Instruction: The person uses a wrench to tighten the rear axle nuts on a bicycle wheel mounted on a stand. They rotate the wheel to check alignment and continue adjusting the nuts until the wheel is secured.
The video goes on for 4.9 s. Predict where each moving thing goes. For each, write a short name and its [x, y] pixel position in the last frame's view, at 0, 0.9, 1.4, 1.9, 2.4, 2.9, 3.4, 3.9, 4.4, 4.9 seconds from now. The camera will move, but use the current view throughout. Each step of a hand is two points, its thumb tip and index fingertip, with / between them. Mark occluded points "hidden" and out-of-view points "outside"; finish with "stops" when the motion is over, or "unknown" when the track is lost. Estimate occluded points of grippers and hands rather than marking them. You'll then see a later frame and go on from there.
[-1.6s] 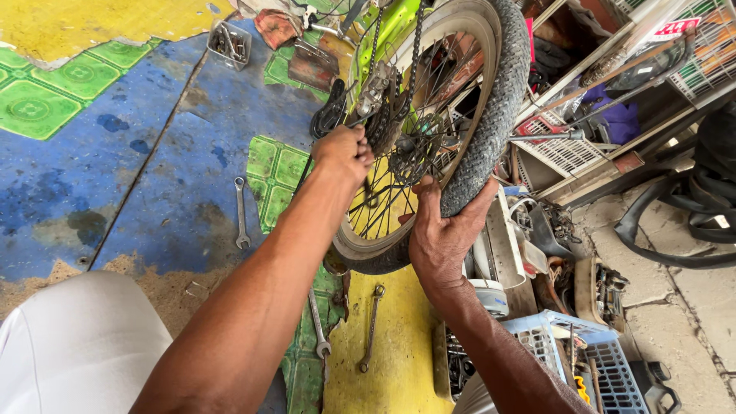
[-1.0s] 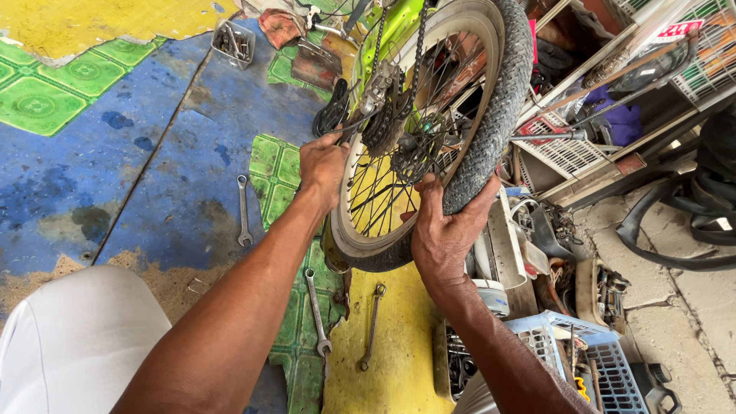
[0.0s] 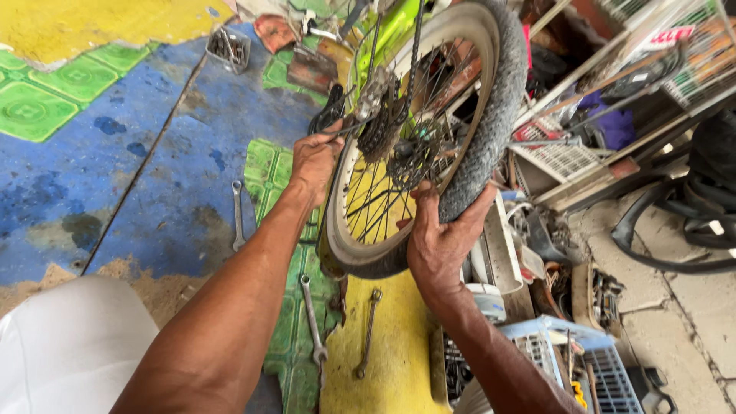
dark double-ended ring wrench: [329, 154] [369, 156] [347, 179] [328, 161] [325, 157] [323, 157] [331, 160] [356, 157] [319, 160] [315, 156]
left hand: [342, 140]/[348, 128] [357, 132]/[356, 128] [355, 140]/[351, 143] [342, 145]/[343, 135] [340, 143]/[343, 128] [341, 142]/[339, 124] [343, 141]/[344, 144] [351, 135]/[351, 134] [336, 148]/[336, 135] [332, 143]/[334, 128]
right hand: [428, 185]/[466, 171] [426, 180]/[462, 168] [424, 183]/[463, 173] [427, 182]/[462, 171] [425, 181]/[461, 174] [423, 184]/[454, 179] stops

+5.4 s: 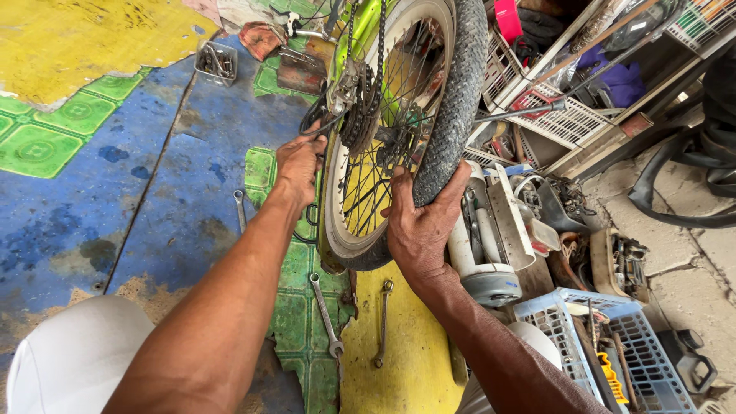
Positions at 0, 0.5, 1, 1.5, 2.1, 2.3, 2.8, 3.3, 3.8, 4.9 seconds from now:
dark double-ended ring wrench: [312, 155] [326, 159] [320, 160] [313, 155] [312, 153] [314, 153] [313, 152] [311, 152] [318, 153] [339, 151]
left hand: [326, 139]/[325, 123] [331, 135]/[332, 140] [331, 143]/[328, 135] [323, 144]/[324, 128] [327, 135]/[329, 122] [329, 138]/[327, 120] [327, 137]/[329, 122] [326, 135]/[327, 119] [329, 133]/[327, 123] [336, 129]/[334, 127]

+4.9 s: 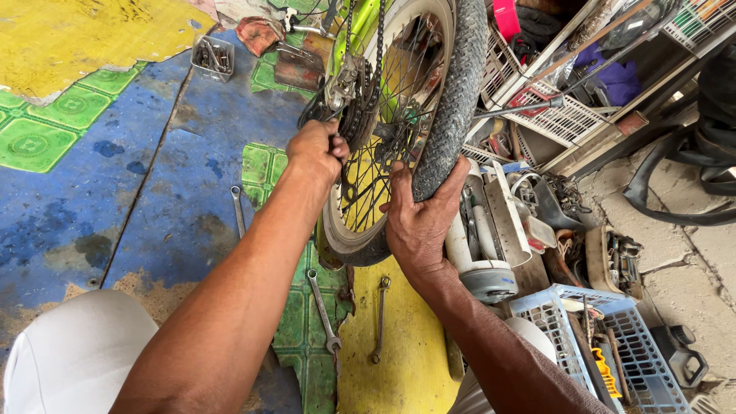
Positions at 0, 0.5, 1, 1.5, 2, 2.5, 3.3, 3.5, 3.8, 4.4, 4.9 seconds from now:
dark double-ended ring wrench: [337, 147] [317, 151] [311, 151] [309, 147] [310, 146] [309, 143] [305, 137] [306, 145] [307, 146] [344, 146] [332, 170]
left hand: [334, 125]/[331, 124] [327, 135]/[328, 127] [325, 135]/[325, 120] [325, 134]/[326, 117] [325, 128]/[327, 111] [325, 126]/[329, 112] [325, 128]/[327, 106] [323, 137]/[325, 121] [322, 132]/[323, 128] [336, 117]/[333, 115] [335, 130]/[341, 131]
right hand: [399, 165]/[434, 153] [402, 165]/[441, 152] [402, 166]/[439, 154] [404, 162]/[436, 155] [408, 165]/[441, 150] [407, 165]/[442, 151] [405, 165]/[437, 157] [404, 164]/[437, 155] [400, 163]/[433, 155] [395, 167]/[437, 153] [410, 164]/[450, 149]

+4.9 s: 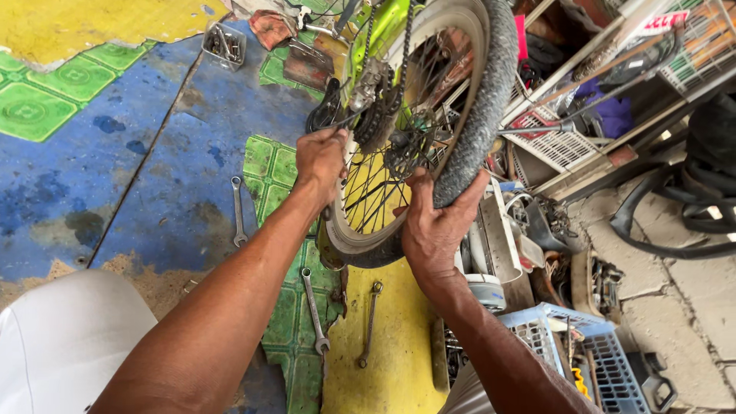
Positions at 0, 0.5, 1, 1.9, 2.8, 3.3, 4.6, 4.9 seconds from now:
dark double-ended ring wrench: [337, 170] [323, 153] [316, 143] [306, 140] [315, 159] [330, 151] [296, 150] [299, 152]
left hand: [344, 131]/[349, 133] [339, 133]/[342, 124] [334, 130]/[338, 118] [322, 130]/[326, 112] [331, 128]/[331, 135] [332, 121]/[330, 123] [305, 121]/[306, 120] [310, 119]/[308, 118]
right hand: [421, 172]/[461, 162] [434, 173]/[462, 164] [426, 173]/[461, 162] [408, 174]/[440, 172] [400, 181]/[436, 174] [391, 184]/[428, 173] [372, 314]/[372, 315] [340, 324]/[348, 313]

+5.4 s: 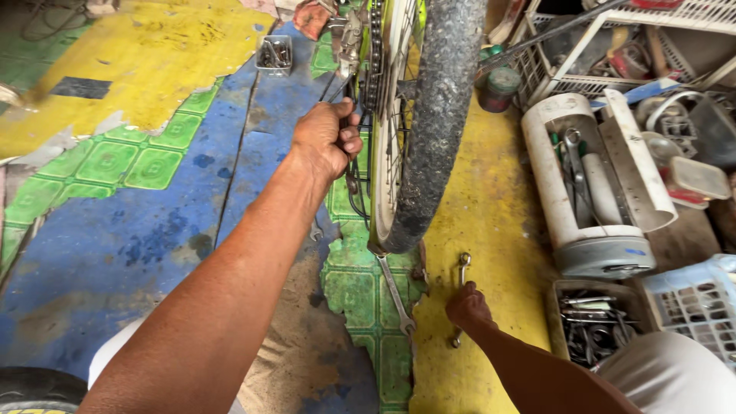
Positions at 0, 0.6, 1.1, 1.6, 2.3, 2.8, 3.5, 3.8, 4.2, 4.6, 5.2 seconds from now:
dark double-ended ring wrench: [350, 140] [337, 153] [343, 147] [345, 140] [320, 181] [298, 205] [314, 203] [320, 196] [336, 178] [337, 169] [340, 170]
silver offset ring wrench: [460, 300] [476, 196] [475, 164] [481, 165] [458, 269] [440, 301] [445, 307] [453, 283] [476, 171] [477, 162] [473, 162]
left hand: [348, 104]/[346, 105] [341, 112]/[345, 109] [344, 112]/[347, 111] [347, 111]/[347, 113] [324, 150]/[325, 155] [294, 175]/[298, 178] [310, 170]/[322, 175] [319, 167]/[327, 172] [338, 130]/[348, 147] [342, 119]/[350, 136] [342, 118]/[353, 137]
right hand: [452, 299]/[465, 292] [471, 177]/[464, 170] [467, 138]/[457, 130] [470, 133]/[459, 129] [454, 245]/[454, 250] [445, 280]/[443, 285] [446, 287]/[445, 291] [451, 252]/[454, 254] [472, 133]/[468, 120] [467, 121]/[458, 112] [462, 117]/[451, 114]

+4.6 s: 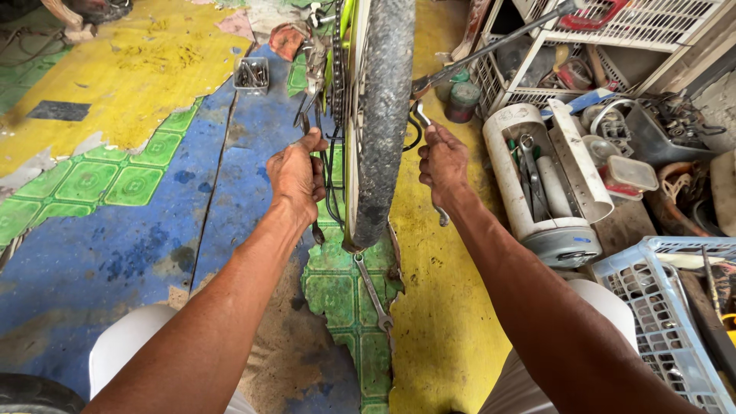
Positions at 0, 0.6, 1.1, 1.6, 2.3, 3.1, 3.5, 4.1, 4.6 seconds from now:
dark double-ended ring wrench: [312, 177] [314, 178] [308, 178] [331, 157] [327, 143] [317, 150] [313, 146] [326, 150] [327, 150]
silver offset ring wrench: [434, 164] [430, 163] [437, 169] [466, 180] [472, 179] [441, 174] [434, 168] stops
left hand: [314, 132]/[323, 147] [314, 131]/[326, 148] [304, 138]/[316, 145] [336, 133]/[335, 126] [337, 104]/[344, 104] [325, 111]/[324, 104] [318, 123]/[317, 116] [320, 113]/[324, 117] [323, 119]/[327, 120]
right hand: [430, 131]/[422, 123] [425, 127]/[416, 124] [430, 127]/[422, 124] [480, 125]/[456, 129] [456, 122]/[453, 131] [430, 126]/[420, 121] [423, 131]/[419, 125] stops

